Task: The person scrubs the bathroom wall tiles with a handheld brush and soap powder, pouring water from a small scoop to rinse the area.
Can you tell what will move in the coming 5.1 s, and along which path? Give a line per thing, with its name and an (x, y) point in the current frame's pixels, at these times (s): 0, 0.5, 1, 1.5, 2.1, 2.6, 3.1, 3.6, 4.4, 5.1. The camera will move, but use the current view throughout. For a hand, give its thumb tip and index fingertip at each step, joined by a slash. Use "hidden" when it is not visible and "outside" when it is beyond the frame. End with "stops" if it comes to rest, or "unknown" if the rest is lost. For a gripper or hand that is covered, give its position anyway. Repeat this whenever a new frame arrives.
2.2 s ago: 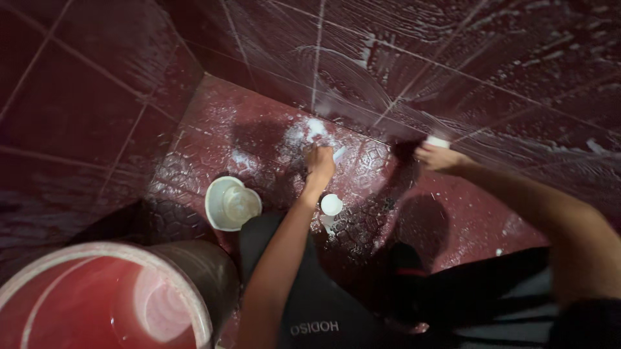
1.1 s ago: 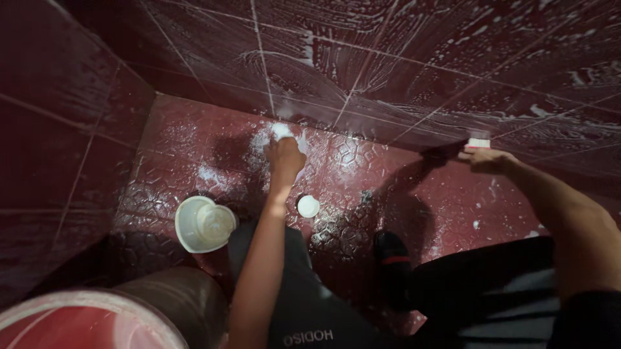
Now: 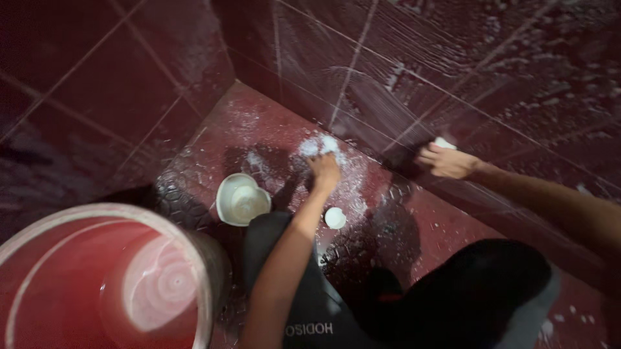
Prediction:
pink and white scrub brush: (442, 145) (325, 91) (303, 60) (313, 74) (380, 138) (376, 144) (386, 161) (388, 155) outside (553, 287)
white Bioré refill pouch: (348, 187) (348, 187) (348, 187) (348, 187) (348, 187) (348, 187) (326, 191) (318, 193) (455, 227) (445, 229)
left hand: (334, 167)/(331, 159) (319, 178)/(314, 173) (305, 147)/(295, 135) (309, 156)/(298, 150) (354, 184)/(338, 180) (350, 192)/(344, 191) (328, 187)/(323, 189) (325, 186)/(315, 188) (493, 229)/(476, 224) (480, 234)/(462, 234)
right hand: (438, 173)/(429, 163) (342, 113)/(335, 106) (321, 90)/(320, 86) (332, 110)/(329, 105) (398, 155)/(388, 143) (373, 159)/(377, 133) (373, 173)/(379, 157) (377, 171)/(379, 140) (606, 331)/outside (492, 275)/(510, 281)

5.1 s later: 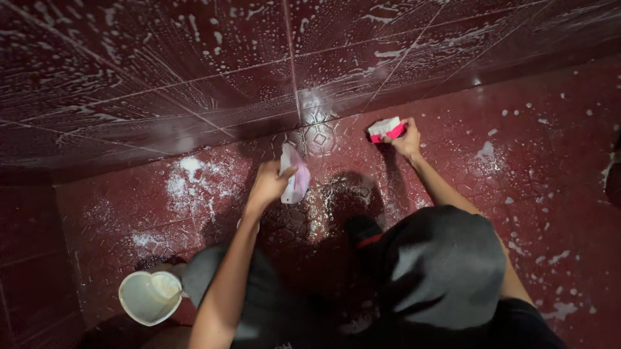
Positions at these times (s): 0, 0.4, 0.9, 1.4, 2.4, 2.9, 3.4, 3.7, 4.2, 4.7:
pink and white scrub brush: (386, 130) (380, 118) (365, 145) (368, 159) stops
white Bioré refill pouch: (294, 174) (275, 179) (244, 185) (183, 207) (232, 192) (234, 192) outside hidden hidden hidden
small round white cup: (254, 238) (254, 238) (254, 238) (257, 233) (277, 198) (299, 162) stops
left hand: (296, 167)/(291, 177) (275, 173)/(273, 184) (235, 184)/(233, 193) (172, 202)/(178, 212) (219, 185)/(225, 195) (205, 186)/(214, 193) unknown
right hand: (384, 137)/(400, 125) (378, 128)/(396, 117) (375, 147)/(369, 125) (275, 229)/(249, 222) (328, 145)/(343, 120) (258, 226)/(229, 170) outside unknown

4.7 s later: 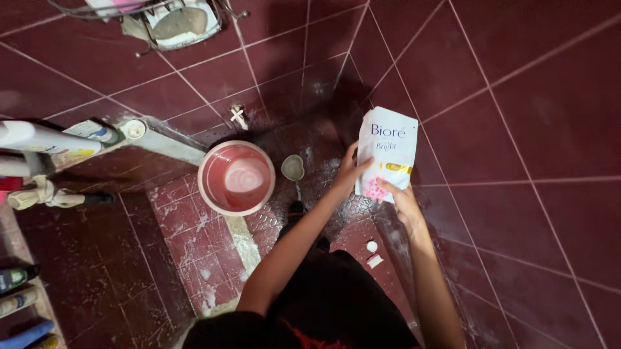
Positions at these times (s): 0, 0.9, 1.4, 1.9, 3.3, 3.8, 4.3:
white Bioré refill pouch: (386, 155) (383, 129) (383, 130) (385, 131) (395, 127) (403, 127) (411, 125)
left hand: (374, 160)/(366, 142) (370, 127)/(367, 117) (372, 129)/(367, 118) (375, 131)/(370, 121) (382, 127)/(377, 115) (389, 127)/(382, 115) (394, 127)/(389, 112)
right hand: (378, 182)/(379, 174) (380, 150)/(378, 149) (381, 150)/(380, 148) (383, 150)/(382, 146) (392, 149)/(393, 142) (403, 133)/(404, 128) (417, 130)/(414, 125)

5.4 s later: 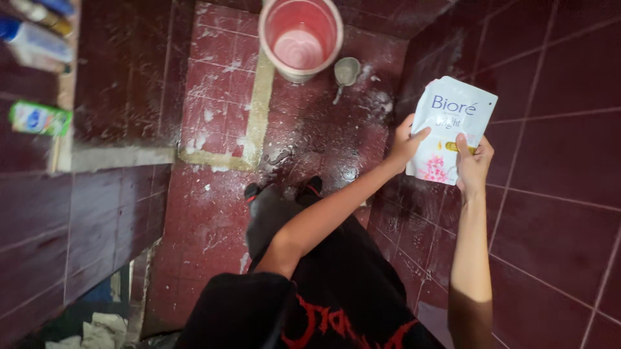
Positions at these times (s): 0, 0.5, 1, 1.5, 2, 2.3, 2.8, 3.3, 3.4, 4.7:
white Bioré refill pouch: (449, 131) (346, 114) (301, 99) (261, 112) (218, 131) (213, 142) (216, 140) (258, 128) (269, 125) (372, 179)
left hand: (429, 131)/(428, 119) (332, 118)/(327, 108) (289, 106)/(283, 98) (254, 120)/(248, 115) (214, 139)/(207, 136) (210, 150)/(205, 148) (213, 148)/(206, 145) (251, 135)/(246, 131) (262, 133)/(258, 127) (355, 172)/(359, 163)
right hand: (459, 136)/(459, 129) (356, 113)/(353, 107) (306, 98)/(302, 95) (265, 112)/(261, 108) (216, 132)/(214, 129) (210, 143)/(208, 140) (215, 142)/(213, 139) (257, 128)/(257, 126) (270, 125)/(270, 122) (386, 181)/(385, 176)

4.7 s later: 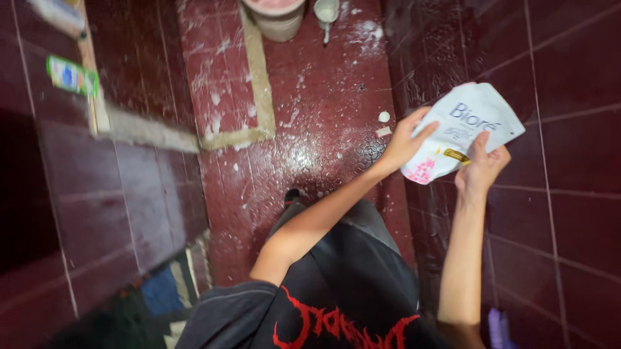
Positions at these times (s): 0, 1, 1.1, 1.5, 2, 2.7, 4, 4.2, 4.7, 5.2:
white Bioré refill pouch: (460, 132) (425, 203) (435, 203) (426, 209) (401, 184) (401, 183) stops
left hand: (437, 125)/(439, 114) (420, 180)/(423, 172) (414, 183)/(416, 167) (379, 188)/(379, 181) (371, 176)/(371, 171) (359, 174)/(360, 173) (411, 257)/(414, 254) (420, 260)/(422, 255) (375, 199)/(376, 193) (321, 128)/(322, 120)
right hand: (482, 131)/(478, 126) (451, 196)/(450, 195) (461, 202)/(460, 202) (430, 216)/(434, 212) (403, 193)/(406, 189) (400, 191)/(402, 190) (423, 323)/(422, 321) (439, 333)/(436, 330) (419, 228)/(418, 224) (378, 161)/(378, 158)

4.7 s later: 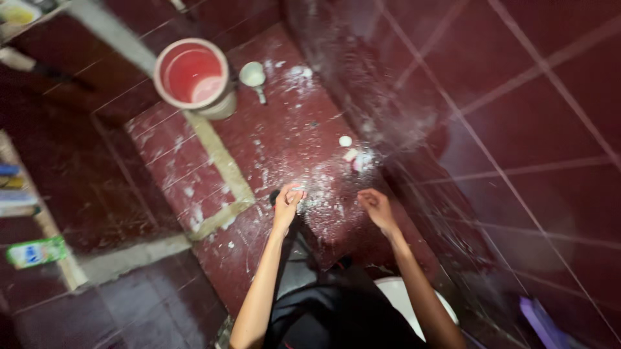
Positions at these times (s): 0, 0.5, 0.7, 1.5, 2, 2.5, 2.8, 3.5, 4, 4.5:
white heart-shaped water scoop: (252, 75) (252, 75) (252, 75) (252, 75) (266, 54) (265, 14) outside outside outside outside
left hand: (300, 192)/(300, 185) (225, 155)/(224, 148) (226, 131)/(225, 124) (250, 92)/(250, 90) (253, 94)/(254, 91) (260, 57)/(264, 59) (280, 46)/(284, 49) (274, 23)/(274, 22) outside outside
right hand: (360, 198)/(358, 195) (300, 159)/(300, 156) (287, 134)/(288, 130) (271, 89)/(277, 90) (272, 76)/(277, 81) (282, 52)/(291, 53) (287, 26)/(301, 28) (284, 6)/(295, 11) (277, 14)/(273, 24) (273, 8)/(269, 7)

